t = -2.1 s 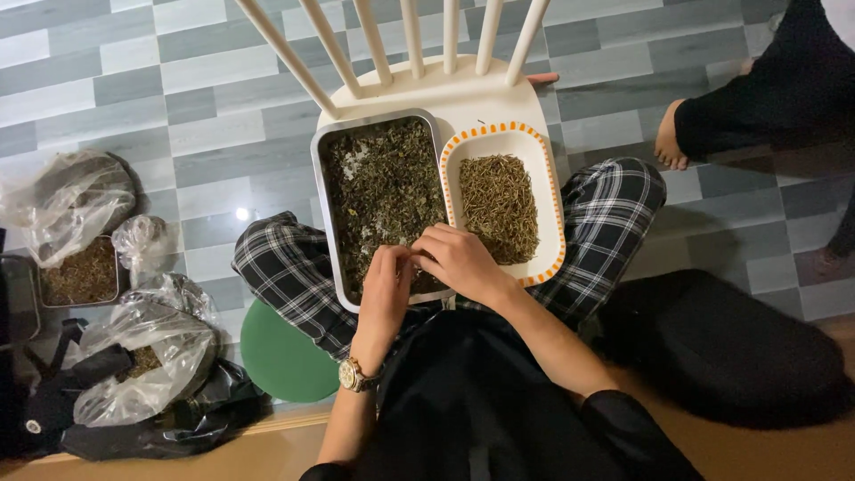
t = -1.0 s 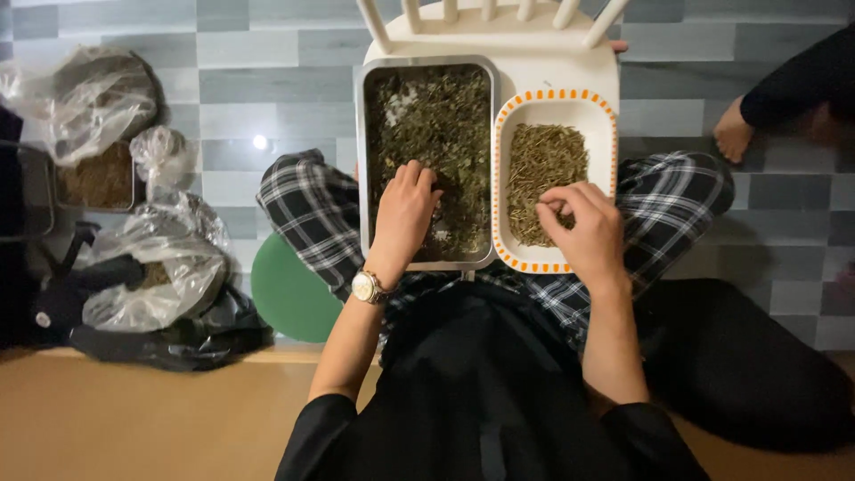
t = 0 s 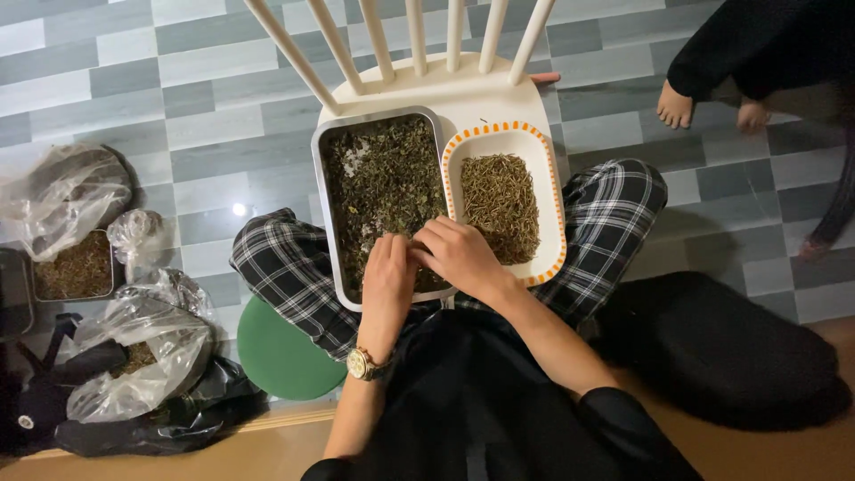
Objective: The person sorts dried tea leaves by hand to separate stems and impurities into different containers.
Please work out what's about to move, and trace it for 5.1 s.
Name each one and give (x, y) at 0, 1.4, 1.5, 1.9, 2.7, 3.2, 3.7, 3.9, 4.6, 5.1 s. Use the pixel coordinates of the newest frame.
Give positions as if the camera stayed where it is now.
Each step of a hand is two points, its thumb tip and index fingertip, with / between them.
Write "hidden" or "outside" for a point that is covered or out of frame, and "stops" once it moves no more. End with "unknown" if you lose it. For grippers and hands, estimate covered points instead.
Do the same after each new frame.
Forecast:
left hand: (411, 258)/(408, 252) (388, 205)/(399, 176) (381, 200)/(389, 177) (379, 205)/(386, 195) (375, 198)/(378, 187) (376, 209)/(366, 208) (368, 225)/(371, 217) (373, 228)/(372, 225) (392, 235)/(389, 234) (401, 239)/(389, 240)
right hand: (414, 255)/(423, 245) (502, 223)/(508, 221) (502, 223)/(509, 220) (496, 225)/(502, 221) (492, 227)/(499, 224) (427, 212)/(432, 203) (418, 194)/(417, 192) (422, 196)/(414, 192) (418, 199)/(410, 193) (414, 199)/(411, 194)

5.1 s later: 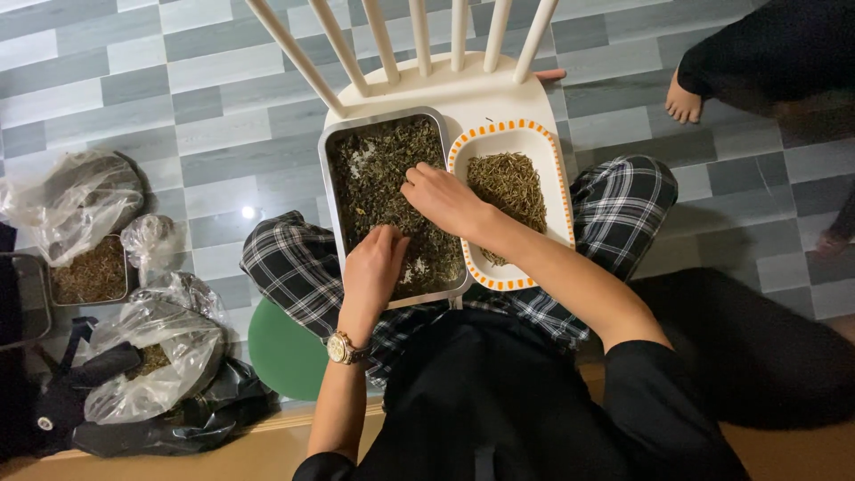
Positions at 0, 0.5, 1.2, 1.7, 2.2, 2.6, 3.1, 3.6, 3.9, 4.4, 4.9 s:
left hand: (407, 240)/(395, 241) (406, 242)/(394, 243) (405, 244)/(394, 243) (384, 219)/(387, 211) (388, 220)/(384, 219) (405, 274)/(382, 246) (390, 229)/(393, 211) (371, 225)/(369, 219) (380, 247)/(369, 240) (392, 225)/(380, 221) (381, 225)/(383, 217)
right hand: (420, 199)/(416, 195) (426, 198)/(429, 192) (428, 202)/(428, 193) (433, 190)/(432, 191) (424, 207)/(428, 199) (424, 238)/(411, 216) (436, 262)/(409, 217) (422, 217)/(425, 209) (420, 223)/(417, 218) (413, 218)/(406, 215) (442, 229)/(442, 216)

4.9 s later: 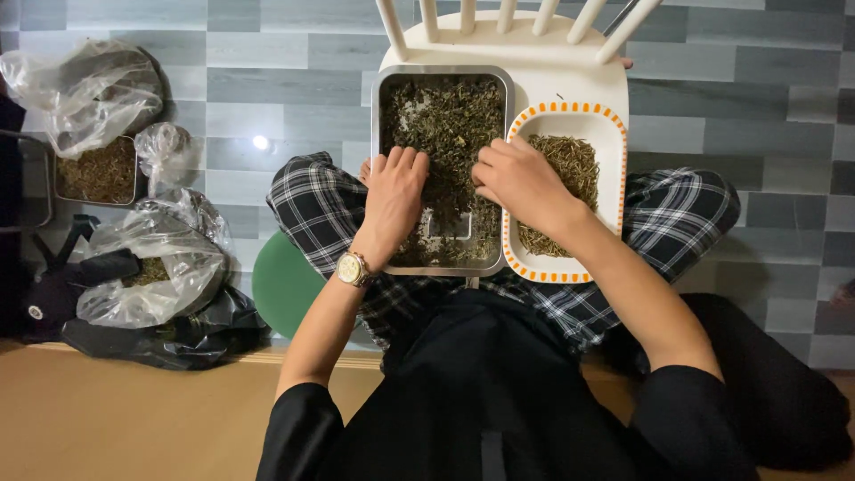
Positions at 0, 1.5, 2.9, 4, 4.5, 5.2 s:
thin dried tea stem: hidden hidden hidden (464, 186) (533, 179) hidden
left hand: (414, 179)/(419, 170) (436, 201)/(433, 195) (421, 196)/(420, 184) (442, 198)/(436, 175) (454, 196)/(451, 179) (452, 187)/(470, 167)
right hand: (478, 195)/(481, 182) (463, 193)/(452, 181) (469, 212)/(469, 205) (467, 187)/(480, 177) (535, 185)/(538, 178) (538, 212)/(551, 212)

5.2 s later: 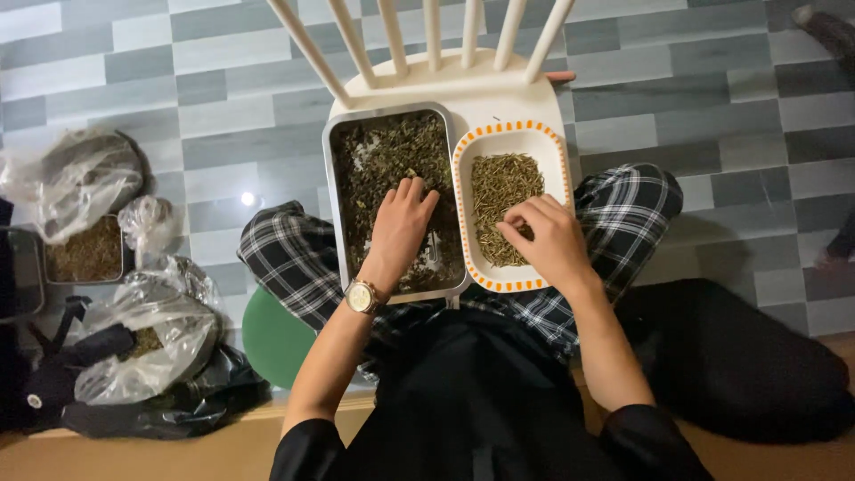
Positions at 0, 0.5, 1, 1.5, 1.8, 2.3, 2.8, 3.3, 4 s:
left hand: (417, 217)/(430, 196) (409, 213)/(418, 199) (419, 234)/(418, 228) (465, 270)/(462, 255) (457, 245)/(449, 234) (433, 216)/(431, 207) (419, 225)/(428, 209) (423, 222)/(418, 218) (418, 234)/(412, 227)
right hand: (499, 227)/(511, 225) (495, 231)/(504, 230) (476, 245)/(481, 241) (466, 269)/(473, 258) (493, 248)/(495, 245) (492, 226)/(497, 219) (450, 205)/(451, 200) (446, 209)/(443, 203) (426, 232)/(432, 226)

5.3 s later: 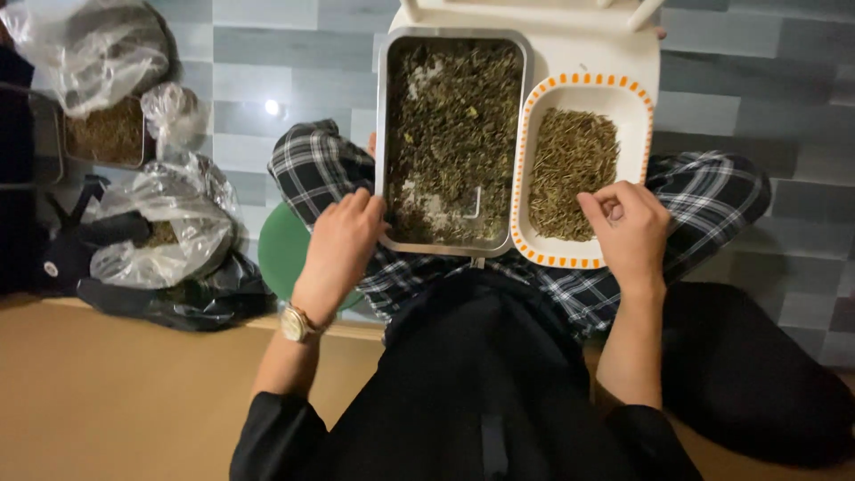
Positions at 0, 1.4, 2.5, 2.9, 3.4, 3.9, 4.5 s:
left hand: (383, 227)/(376, 212) (401, 154)/(408, 146) (431, 177)/(438, 166) (437, 176)/(442, 162) (432, 188)/(425, 172) (425, 197)/(416, 197) (431, 195)/(432, 190)
right hand: (580, 199)/(600, 203) (465, 182)/(466, 173) (469, 180)/(472, 172) (462, 200)/(463, 191) (458, 206)/(462, 205) (455, 222)/(456, 219) (455, 212)/(455, 205)

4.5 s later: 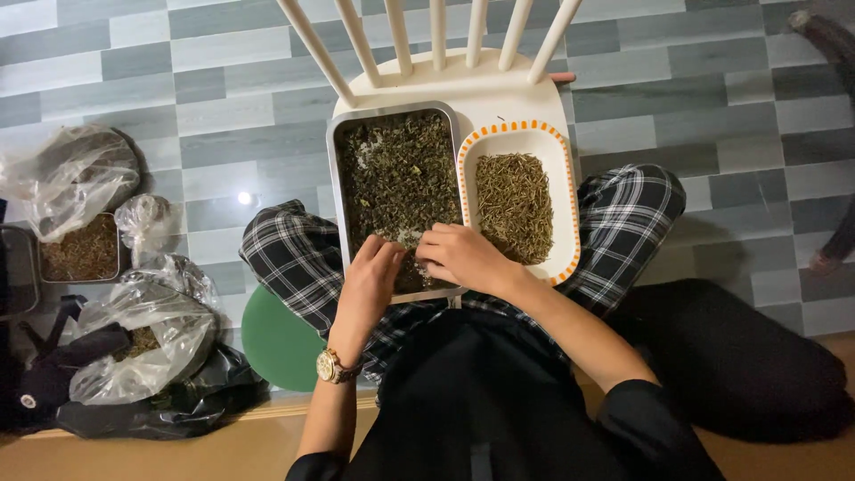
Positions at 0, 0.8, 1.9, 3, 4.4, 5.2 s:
dried tea leaf with stem: hidden hidden hidden hidden (436, 248) (505, 239)
left hand: (401, 255)/(401, 251) (514, 266)/(517, 253) (445, 266)/(443, 259) (434, 272)/(445, 257) (435, 261)/(435, 249) (495, 247)/(493, 239)
right hand: (427, 266)/(425, 260) (532, 223)/(530, 215) (516, 238)/(519, 233) (512, 240)/(513, 233) (436, 258)/(445, 253) (514, 243)/(522, 239)

